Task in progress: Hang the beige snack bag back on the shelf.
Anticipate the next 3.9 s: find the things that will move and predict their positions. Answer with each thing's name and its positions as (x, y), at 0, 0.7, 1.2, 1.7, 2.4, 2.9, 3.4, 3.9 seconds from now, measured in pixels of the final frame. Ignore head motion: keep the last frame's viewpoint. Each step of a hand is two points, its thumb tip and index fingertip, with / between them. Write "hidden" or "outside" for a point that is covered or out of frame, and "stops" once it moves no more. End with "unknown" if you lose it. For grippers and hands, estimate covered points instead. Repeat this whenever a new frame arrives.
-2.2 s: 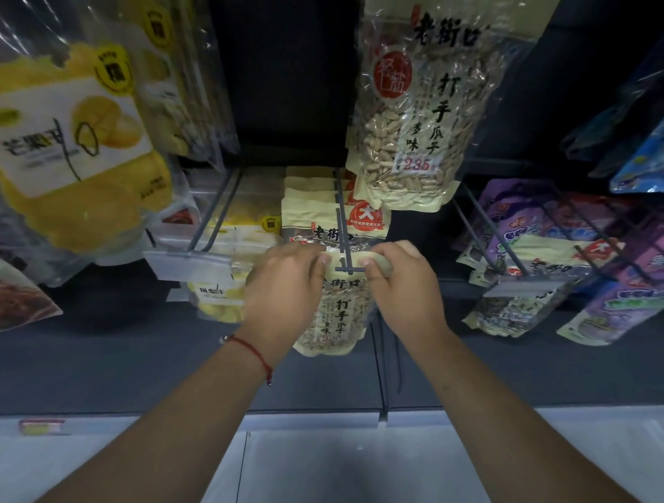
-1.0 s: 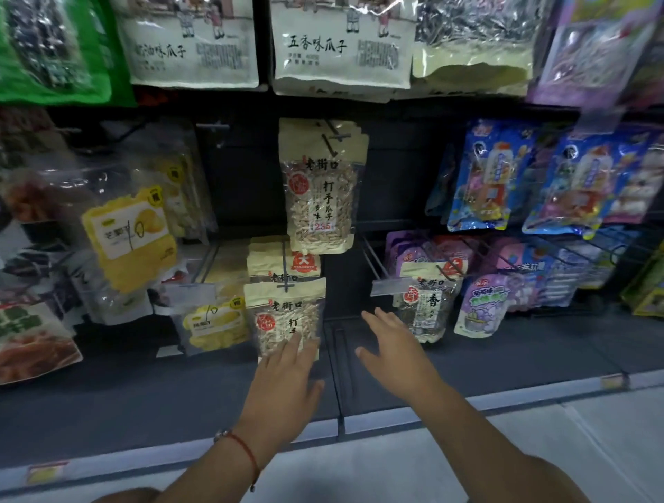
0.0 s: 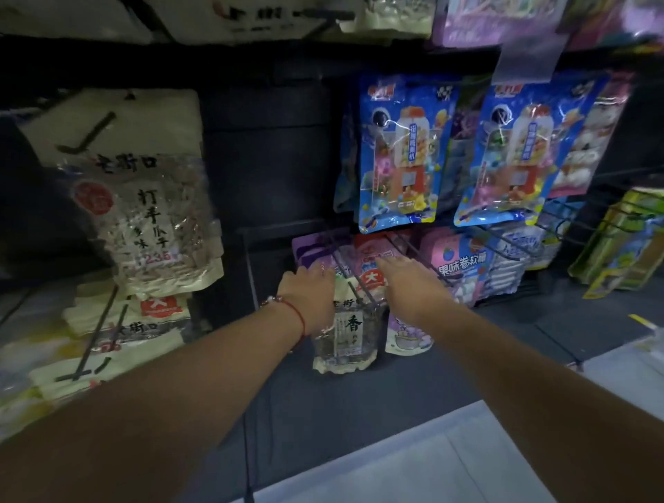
beige bag of dark sunflower seeds: (348, 324) (351, 369) (363, 379) (213, 413) (114, 282) (152, 235) (153, 258) (156, 259)
left hand: (327, 304)/(328, 271) (335, 312)/(331, 320) (312, 348)/(318, 347) (49, 322)/(89, 331) outside outside/(10, 148) outside/(21, 181) (18, 148)/(43, 162)
right hand: (391, 281)/(378, 249) (386, 299)/(390, 299) (400, 309)/(402, 312) (215, 289)/(219, 283) (75, 124)/(85, 138) (159, 130)/(151, 124) (158, 147)/(172, 160) (158, 150)/(155, 142)

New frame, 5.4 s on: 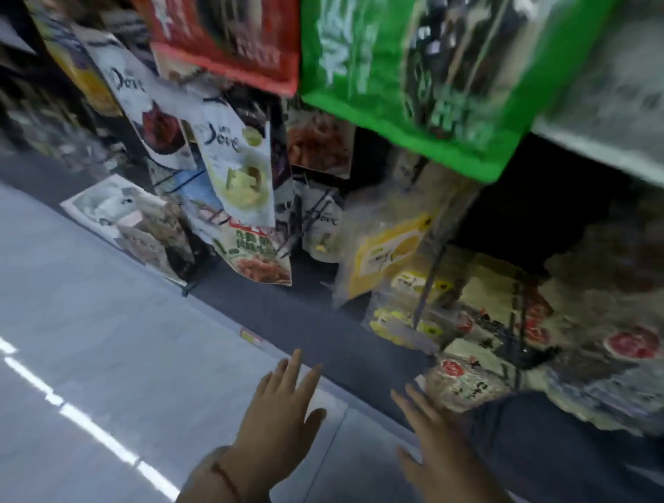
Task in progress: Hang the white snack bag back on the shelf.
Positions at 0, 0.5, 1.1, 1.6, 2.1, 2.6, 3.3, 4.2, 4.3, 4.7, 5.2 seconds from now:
white and green Dove pouch: (237, 164) (237, 164) (237, 164) (237, 164) (237, 164) (233, 161) (237, 165) (204, 268) (217, 296) (233, 331) (262, 313)
left hand: (322, 412)/(311, 382) outside/(2, 118) outside outside (8, 17)/outside (160, 114)/(160, 41) (169, 100)/(176, 88) (172, 237)/(181, 226) (183, 275)/(201, 262) (214, 305)/(218, 310) (253, 285)/(243, 296)
right hand: (380, 437)/(381, 384) (33, 152)/(124, 110) (41, 64)/(172, 31) (9, 52)/(135, 29) (110, 106)/(202, 76) (206, 142)/(247, 118) (214, 134)/(244, 110) (212, 258)/(211, 241) (224, 287)/(222, 280) (249, 322)/(251, 321) (283, 301)/(284, 300)

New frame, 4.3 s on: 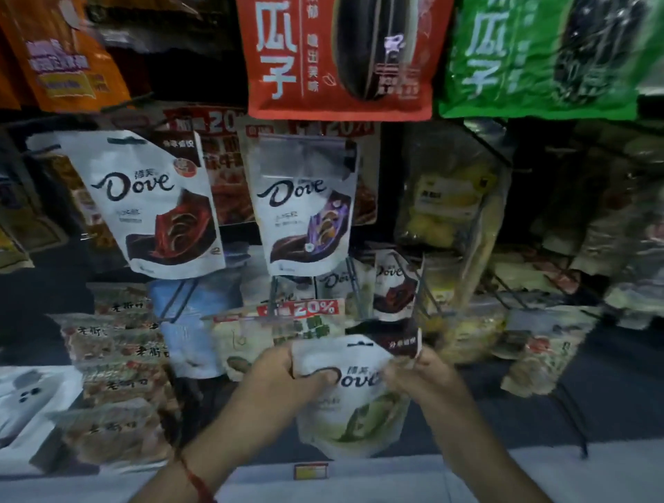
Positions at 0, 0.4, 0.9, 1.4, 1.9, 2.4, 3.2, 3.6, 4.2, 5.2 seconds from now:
white and green Dove pouch: (354, 392) (387, 430) (383, 391) (421, 358) (424, 353) (423, 338) (400, 335) stops
beige beef tendon snack bag: (278, 334) (278, 334) (278, 334) (278, 334) (278, 334) (278, 334) (278, 334) (278, 334) (276, 358) (242, 339)
left hand: (339, 373)/(340, 350) (377, 396)/(365, 409) (372, 360)/(368, 380) (410, 316)/(409, 327) (408, 311)/(409, 315) (402, 328)/(392, 303) (288, 389)/(279, 346) (260, 364)/(247, 317) (241, 335)/(241, 333) (174, 304)/(179, 307)
right hand: (380, 364)/(378, 355) (406, 400)/(403, 398) (404, 363)/(400, 363) (444, 324)/(440, 327) (443, 315)/(440, 312) (443, 313)/(444, 314) (330, 363)/(335, 312) (300, 330)/(299, 285) (302, 319)/(290, 317) (186, 222)/(187, 194)

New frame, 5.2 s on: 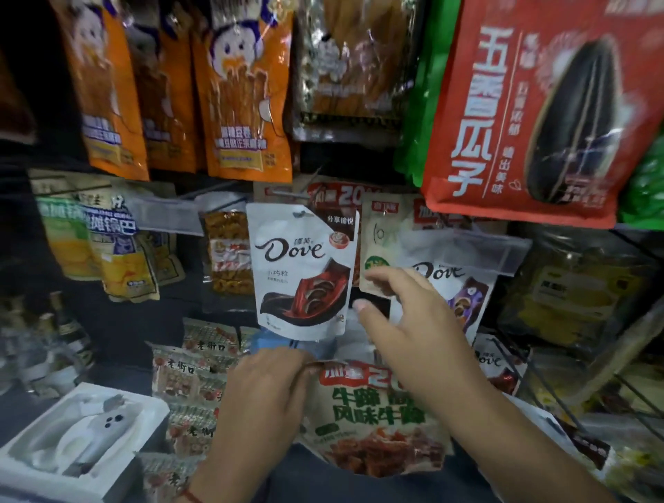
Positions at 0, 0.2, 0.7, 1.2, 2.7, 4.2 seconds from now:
beige beef tendon snack bag: (371, 418) (349, 411) (338, 400) (343, 397) (322, 267) (291, 265)
white and red Dove pouch: (303, 272) (303, 272) (295, 266) (321, 280) (408, 443) outside
left hand: (314, 368)/(316, 372) (293, 355)/(302, 348) (294, 338)/(287, 341) (301, 328)/(290, 334) (287, 202)/(283, 215) (368, 449)/(351, 456)
right hand: (359, 295)/(357, 268) (320, 238)/(338, 184) (308, 210)/(312, 218) (334, 215)/(335, 224) (426, 385)/(430, 396) (381, 452)/(380, 459)

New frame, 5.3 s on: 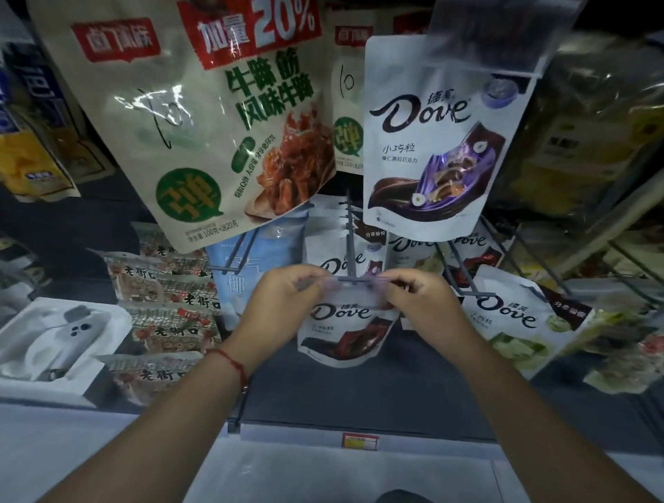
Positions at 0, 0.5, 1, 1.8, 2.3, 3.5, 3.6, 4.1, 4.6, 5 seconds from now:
white and red Dove pouch: (348, 319) (346, 301) (341, 281) stops
white and purple Dove pouch: (441, 137) (441, 137) (441, 137) (441, 137) (445, 144) (487, 279) (483, 314) (457, 370) (457, 328) (455, 311)
left hand: (328, 282)/(338, 282) (327, 272)/(333, 270) (316, 296)/(322, 248) (394, 122)/(381, 37) (393, 81)/outside (432, 206)/(432, 206) (443, 257)/(451, 242) (439, 318)/(436, 326) (444, 282)/(439, 295) (427, 291)/(430, 298)
right hand: (375, 282)/(369, 281) (365, 270)/(361, 273) (393, 304)/(394, 261) (510, 101)/(497, 78) (517, 69)/(540, 54) (550, 174)/(544, 191) (535, 230)/(529, 244) (478, 337)/(476, 352) (477, 292)/(476, 308) (464, 289)/(463, 304)

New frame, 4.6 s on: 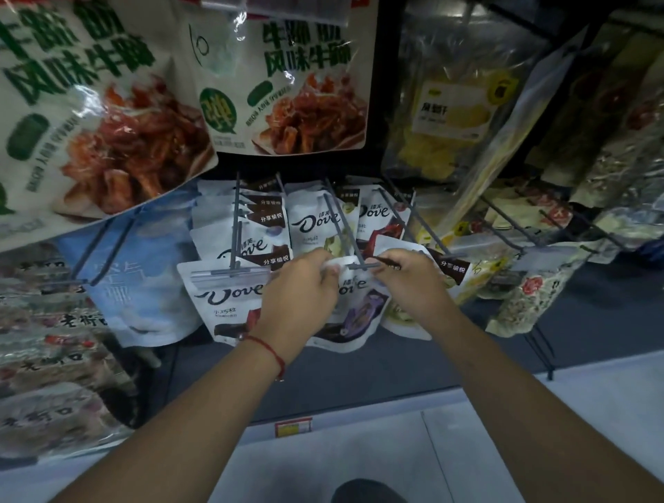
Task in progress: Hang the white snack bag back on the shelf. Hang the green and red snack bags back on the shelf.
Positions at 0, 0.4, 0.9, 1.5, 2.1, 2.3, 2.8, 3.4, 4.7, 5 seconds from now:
white and purple Dove pouch: (350, 303) (347, 286) (375, 268) (375, 268) (375, 268) (375, 268) (375, 268) (375, 268) hidden hidden
left hand: (337, 259)/(334, 273) (325, 270)/(328, 277) (340, 344)/(338, 278) unknown
right hand: (373, 264)/(373, 279) (362, 262)/(362, 277) (389, 317)/(412, 276) unknown

